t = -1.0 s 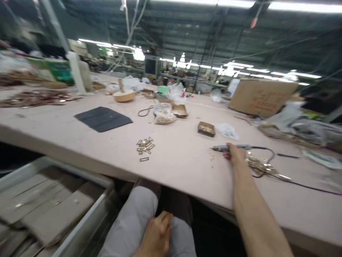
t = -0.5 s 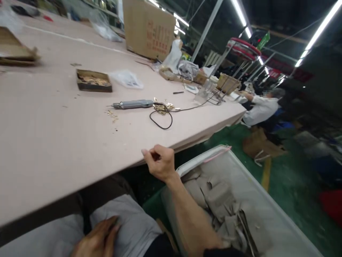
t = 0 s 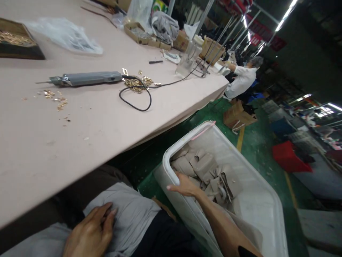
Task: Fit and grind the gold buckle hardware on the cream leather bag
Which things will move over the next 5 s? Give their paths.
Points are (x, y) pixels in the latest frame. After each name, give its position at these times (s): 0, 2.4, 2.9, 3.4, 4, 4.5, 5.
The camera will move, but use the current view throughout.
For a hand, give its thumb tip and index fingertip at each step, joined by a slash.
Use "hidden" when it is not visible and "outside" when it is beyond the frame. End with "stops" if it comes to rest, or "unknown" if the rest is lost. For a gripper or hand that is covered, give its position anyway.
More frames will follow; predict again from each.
left hand: (114, 211)/(113, 205) outside/(117, 250) unknown

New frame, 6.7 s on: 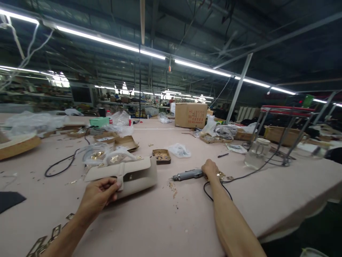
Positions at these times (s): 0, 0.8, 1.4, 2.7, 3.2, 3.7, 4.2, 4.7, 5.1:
cream leather bag: (124, 178) (121, 180) (118, 183) (118, 181) (121, 181) stops
gold buckle: hidden (137, 194) (131, 178) (114, 191) stops
left hand: (123, 183)/(119, 188) (118, 183)/(116, 185) (116, 184)/(116, 185) (115, 184)/(115, 189) (115, 185)/(112, 193) (116, 185)/(113, 191) stops
right hand: (205, 166)/(206, 164) (138, 195)/(137, 187) (129, 181)/(131, 174) (112, 192)/(118, 198) (112, 193)/(116, 200) (110, 196)/(113, 204) (111, 197)/(112, 204) (111, 197)/(117, 199) (112, 197)/(120, 196)

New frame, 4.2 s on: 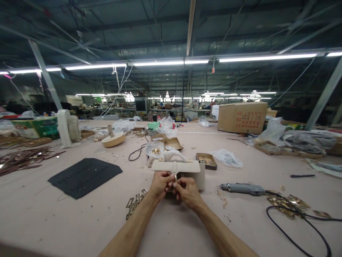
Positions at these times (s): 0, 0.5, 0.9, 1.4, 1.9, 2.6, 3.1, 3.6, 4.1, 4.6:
gold buckle: (175, 178) (175, 179) (175, 179) (175, 179) (175, 180) (176, 179) (175, 179) (175, 177) (178, 177) (172, 170)
left hand: (177, 174)/(173, 179) (176, 174)/(173, 179) (176, 175)/(174, 180) (177, 175)/(174, 180) (176, 175)/(173, 180) (177, 173)/(174, 179) (176, 174)/(173, 179) (173, 172)/(171, 176) (174, 177)/(180, 172) (173, 173)/(176, 172)
right hand: (173, 183)/(173, 189) (172, 183)/(175, 186) (173, 183)/(177, 184) (173, 184)/(178, 185) (173, 184)/(179, 184) (174, 184)/(177, 189) (174, 183)/(176, 189) (175, 180)/(179, 187) (177, 180)/(181, 186) (158, 217)/(156, 204)

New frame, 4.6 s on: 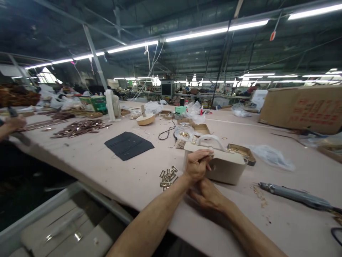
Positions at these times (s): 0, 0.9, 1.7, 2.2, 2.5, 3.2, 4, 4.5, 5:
gold buckle: (211, 153) (206, 150) (207, 152) (209, 152) (211, 153) (209, 153) (219, 157) stops
gold buckle backing plate: hidden hidden (190, 196) (191, 196) (196, 187) (211, 164) (218, 154) stops
left hand: (212, 157)/(214, 157) (210, 152)/(211, 151) (211, 153)/(212, 152) (212, 153)/(212, 151) (214, 154)/(214, 151) (212, 155)/(211, 153) (218, 156)/(218, 153) stops
right hand: (190, 191)/(187, 181) (191, 194)/(188, 193) (196, 200)/(199, 200) (199, 200)/(194, 201) (201, 201)/(195, 201) (218, 167)/(215, 164) (225, 157)/(222, 154) stops

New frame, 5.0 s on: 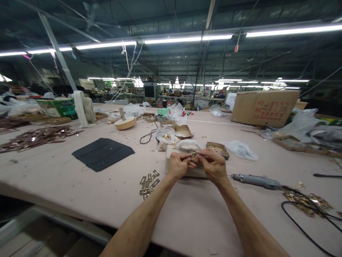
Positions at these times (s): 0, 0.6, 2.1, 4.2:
right hand: (199, 155)/(197, 154) (197, 157)/(195, 154) (197, 155)/(196, 155) (205, 159)/(201, 154)

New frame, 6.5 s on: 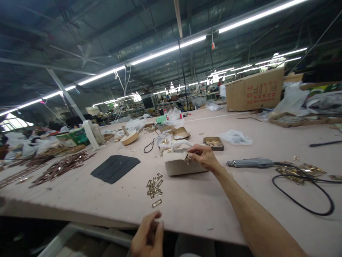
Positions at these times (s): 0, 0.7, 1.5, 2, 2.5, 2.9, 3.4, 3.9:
gold buckle: (188, 158) (193, 149) (190, 150) (186, 151) (186, 151) (185, 151) (190, 151) (188, 151)
gold buckle backing plate: (188, 158) (193, 148) (190, 149) stops
right hand: (189, 155)/(187, 153) (193, 148)/(193, 147) (191, 149)/(189, 147) (188, 151)/(186, 150) (188, 152)/(184, 150) (188, 153)/(184, 151) (191, 148)/(190, 147) (189, 150)/(188, 148)

